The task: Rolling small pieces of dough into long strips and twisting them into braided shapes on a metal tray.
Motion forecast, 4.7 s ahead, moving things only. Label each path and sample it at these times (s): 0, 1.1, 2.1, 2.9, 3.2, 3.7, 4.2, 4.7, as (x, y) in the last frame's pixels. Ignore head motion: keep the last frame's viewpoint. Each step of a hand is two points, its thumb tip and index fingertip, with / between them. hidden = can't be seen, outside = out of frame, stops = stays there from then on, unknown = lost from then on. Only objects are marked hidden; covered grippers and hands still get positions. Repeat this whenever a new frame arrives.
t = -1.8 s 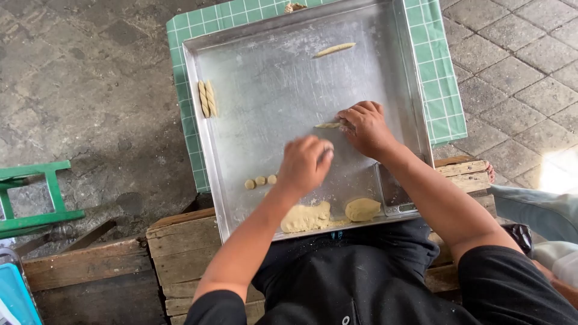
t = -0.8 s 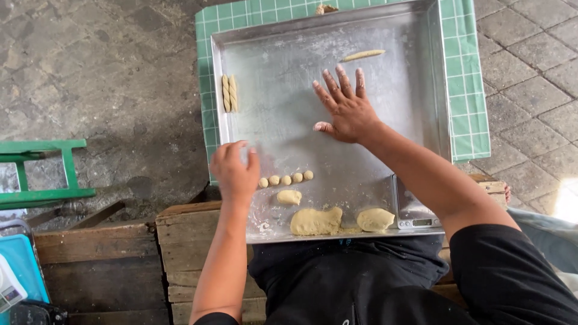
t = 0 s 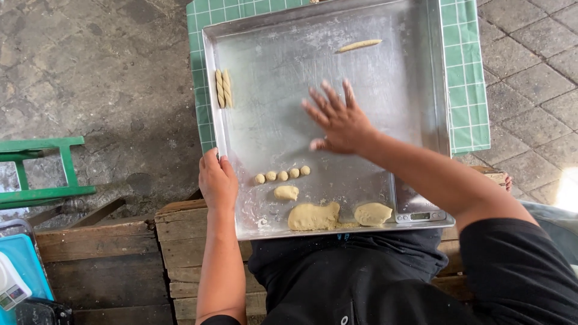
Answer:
thin dough strip: hidden hidden hidden hidden (332, 116) (339, 113) (345, 111) (353, 84)
left hand: (222, 159)/(216, 151) (221, 158)/(215, 150) (223, 158)/(216, 151) (222, 158)/(216, 150) (222, 157)/(215, 150) (223, 158)/(216, 151) (224, 158)/(216, 150) (227, 157)/(205, 142)
right hand: (305, 147)/(302, 102) (297, 118)/(305, 71) (297, 162)/(288, 119) (310, 95)/(323, 52) (318, 94)/(328, 54) (303, 126)/(308, 81) (355, 63)/(360, 47) (359, 86)/(362, 78)

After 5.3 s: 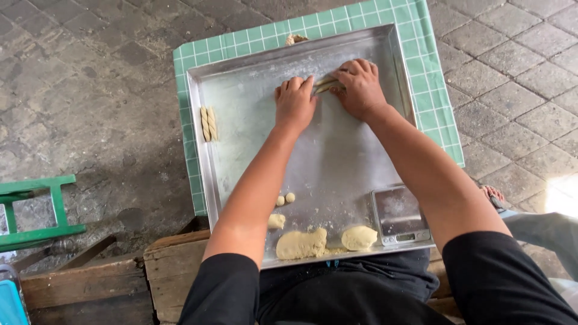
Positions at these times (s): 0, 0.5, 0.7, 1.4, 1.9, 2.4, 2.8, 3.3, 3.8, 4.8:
thin dough strip: (328, 87) (326, 130) (328, 132) (332, 132) (336, 133) (335, 132) (335, 132) (335, 132) (334, 133) (330, 130)
thin dough strip: (325, 81) (325, 126) (328, 129) stops
left hand: (313, 98)/(311, 78) (314, 134)/(313, 128) (314, 140)/(313, 131) (318, 135)/(317, 130) stops
right hand: (331, 89)/(332, 73) (330, 131)/(335, 121) (331, 133)/(336, 123) (332, 134)/(337, 122) (341, 137)/(346, 128) (348, 134)/(353, 129) (348, 136)/(353, 130) (350, 138)/(355, 132) (349, 136)/(352, 131) (342, 119)/(343, 114)

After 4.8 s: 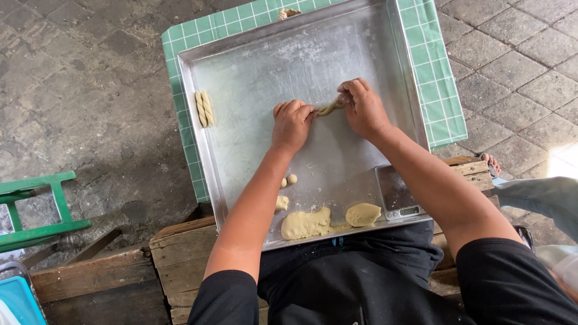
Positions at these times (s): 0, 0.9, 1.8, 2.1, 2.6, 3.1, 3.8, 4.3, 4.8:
left hand: (317, 114)/(313, 113) (317, 114)/(312, 113) (320, 116)/(316, 112) (321, 118)/(322, 114) (321, 115)/(322, 102) (319, 115)/(325, 107) stops
right hand: (340, 97)/(341, 92) (328, 113)/(329, 106) (330, 106)/(332, 102) (338, 102)/(339, 103) (337, 106)/(339, 108) (337, 104)/(336, 107) (337, 119)/(343, 112) (339, 118)/(341, 110) (337, 110)/(338, 109)

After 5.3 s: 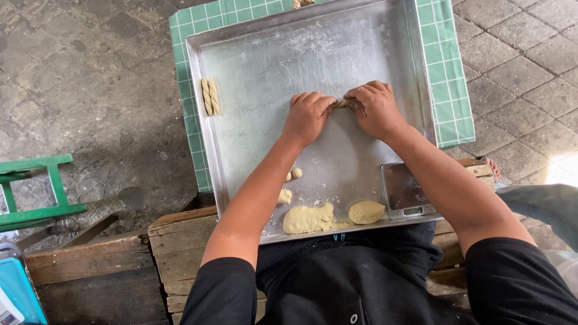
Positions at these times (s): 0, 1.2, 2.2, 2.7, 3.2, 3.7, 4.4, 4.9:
left hand: (329, 108)/(332, 102) (326, 111)/(330, 103) (327, 111)/(330, 104) (327, 110)/(330, 103) (342, 107)/(346, 100) (342, 109)/(345, 103) (330, 111)/(334, 96) (325, 110)/(326, 104)

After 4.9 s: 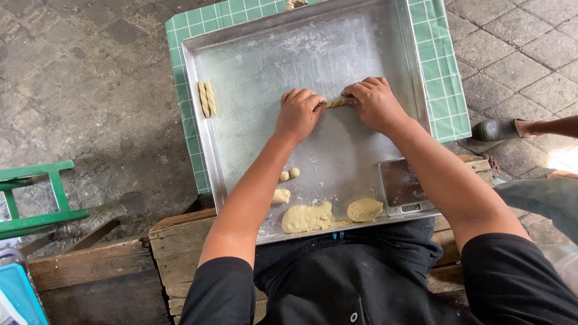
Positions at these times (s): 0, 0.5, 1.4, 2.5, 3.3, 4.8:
thin dough strip: (336, 103) (337, 102) (338, 102) (337, 104) (349, 100) (338, 103)
thin dough strip: (336, 103) (337, 102) (338, 102) (337, 104) (349, 100) (338, 103)
left hand: (322, 110)/(322, 104) (323, 109)/(323, 104) (321, 109)/(322, 104) (320, 108)/(319, 104) (341, 110)/(342, 102) (320, 109)/(320, 103)

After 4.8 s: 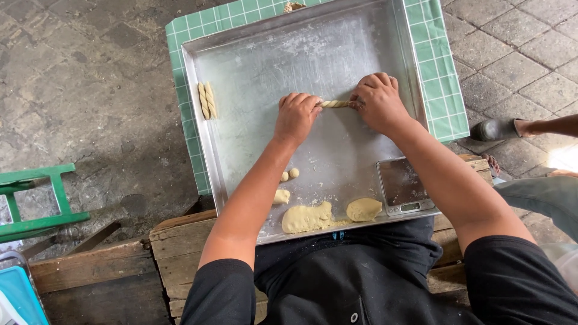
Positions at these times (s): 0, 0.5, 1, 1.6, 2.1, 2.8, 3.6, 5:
left hand: (318, 110)/(318, 104) (314, 110)/(315, 107) (320, 120)/(315, 103) (316, 119)/(313, 100) (315, 110)/(316, 106) (324, 125)/(319, 99) (319, 126)/(312, 97) (256, 173)/(243, 150)
right hand: (350, 105)/(356, 96) (354, 101)/(355, 99) (340, 121)/(354, 93) (355, 109)/(352, 99) (350, 102)/(351, 100) (340, 126)/(350, 94) (344, 115)/(368, 64) (292, 111)/(308, 69)

